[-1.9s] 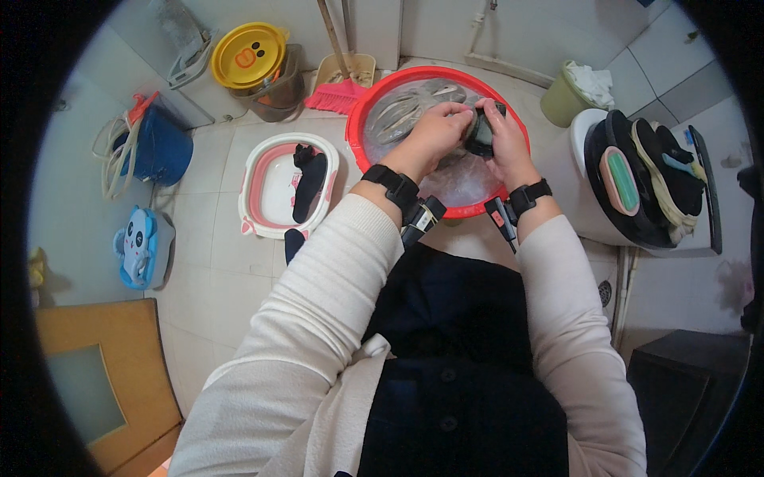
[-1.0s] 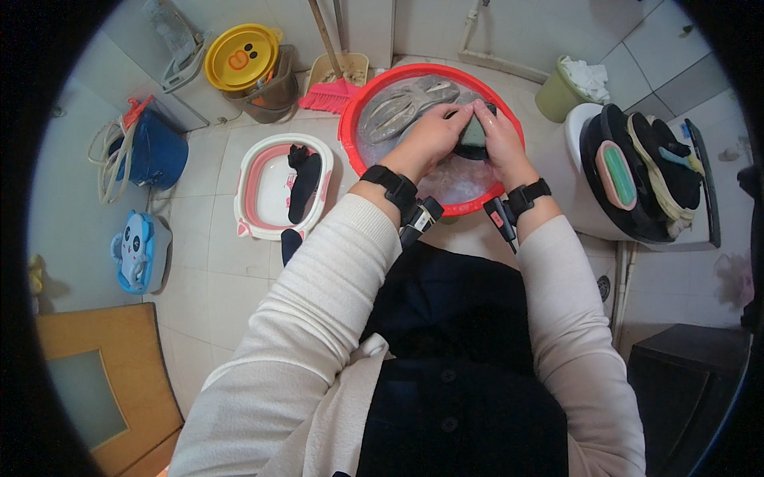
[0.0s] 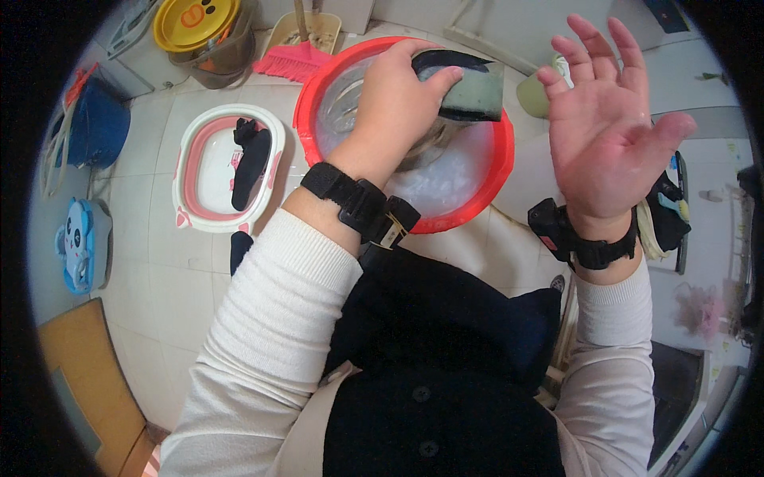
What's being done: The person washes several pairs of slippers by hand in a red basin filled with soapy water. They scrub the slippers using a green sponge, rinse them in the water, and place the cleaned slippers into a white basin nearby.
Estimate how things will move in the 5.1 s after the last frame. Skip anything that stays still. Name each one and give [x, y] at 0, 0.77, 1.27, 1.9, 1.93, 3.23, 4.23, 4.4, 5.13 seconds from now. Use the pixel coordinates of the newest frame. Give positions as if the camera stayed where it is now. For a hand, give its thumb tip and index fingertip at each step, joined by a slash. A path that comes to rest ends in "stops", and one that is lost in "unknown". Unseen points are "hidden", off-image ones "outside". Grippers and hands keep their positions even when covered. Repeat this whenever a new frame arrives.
black and gray-green shoe insole: [460, 83] [448, 114] [463, 111] hidden hidden hidden hidden hidden hidden
left hand: [458, 73]/[436, 54] [454, 113]/[427, 87] [465, 110]/[438, 82] [467, 125]/[465, 118] [469, 128]/[467, 123] [466, 124]/[463, 119] [441, 125]/[437, 111] [445, 124]/[443, 112] [444, 117]/[441, 111]
right hand: [706, 131]/[604, 17] [707, 194]/[685, 118] [724, 254]/[711, 153] [642, 139]/[557, 46] [623, 124]/[532, 40] [717, 217]/[624, 16] unknown

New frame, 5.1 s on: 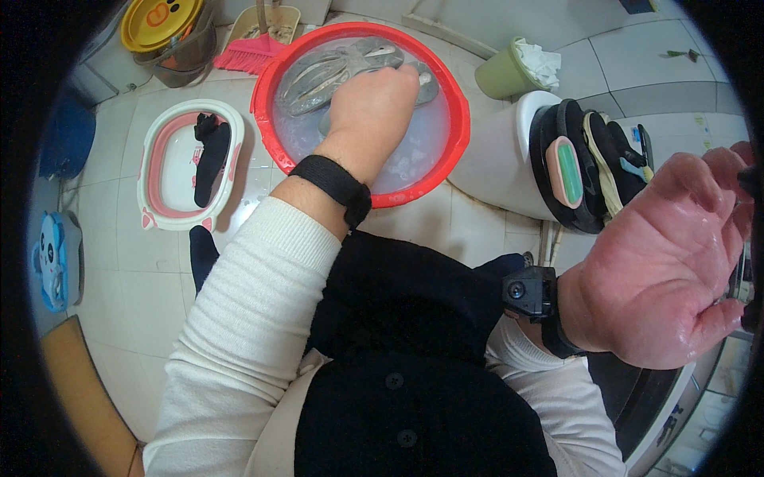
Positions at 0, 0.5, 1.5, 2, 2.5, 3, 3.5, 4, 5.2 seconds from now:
black and gray-green shoe insole: hidden hidden [376, 159] [372, 150] [394, 123] [398, 90] [398, 95] [393, 99] hidden
left hand: [397, 92]/[394, 87] [391, 94]/[385, 87] [357, 175]/[354, 169] [348, 148]/[349, 142] [352, 121]/[360, 103] [377, 76]/[371, 60] [387, 65]/[385, 78] [393, 72]/[391, 88] [353, 182]/[337, 173]

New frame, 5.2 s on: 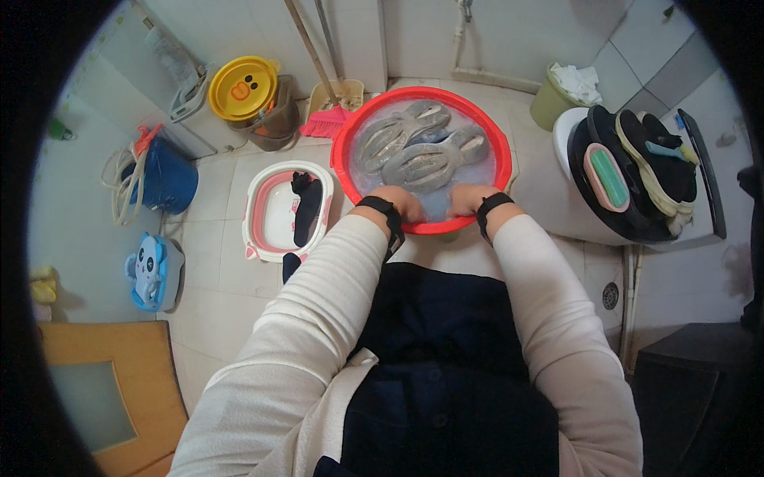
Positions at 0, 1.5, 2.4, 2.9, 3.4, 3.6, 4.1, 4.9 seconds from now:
black and gray-green shoe insole: hidden hidden [442, 173] [440, 195] [439, 198] [443, 194] [444, 184] [446, 119]
left hand: [422, 221]/[410, 216] [443, 140]/[438, 144] [446, 177]/[442, 170] [422, 217]/[427, 204] [420, 218]/[424, 212] [420, 215]/[428, 206] [417, 209]/[421, 197] [433, 119]/[431, 115]
right hand: [448, 218]/[453, 206] [442, 122]/[438, 132] [447, 166]/[450, 167] [459, 204]/[461, 192] [455, 214]/[457, 202] [464, 210]/[463, 202] [475, 190]/[473, 188] [466, 139]/[460, 138]

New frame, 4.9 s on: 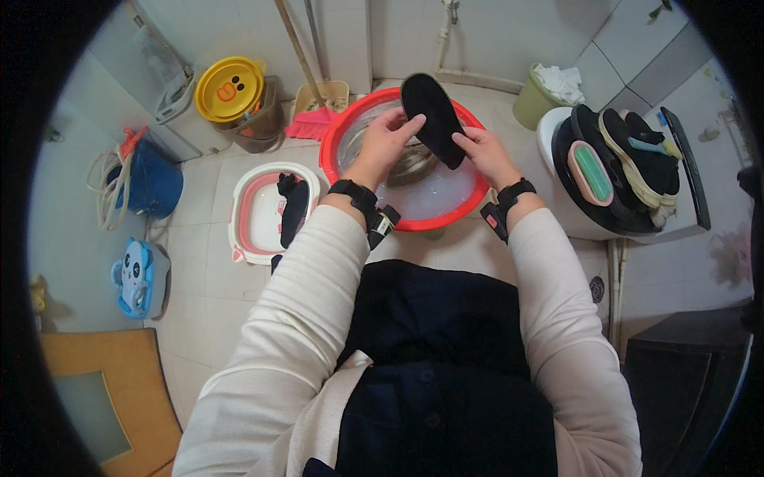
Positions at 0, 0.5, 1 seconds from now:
black and gray-green shoe insole: [433, 118] [414, 107] [412, 109]
left hand: [421, 118]/[419, 114] [420, 100]/[430, 124] [412, 96]/[419, 121]
right hand: [453, 138]/[446, 137] [414, 157]/[407, 154] [413, 163]/[405, 155]

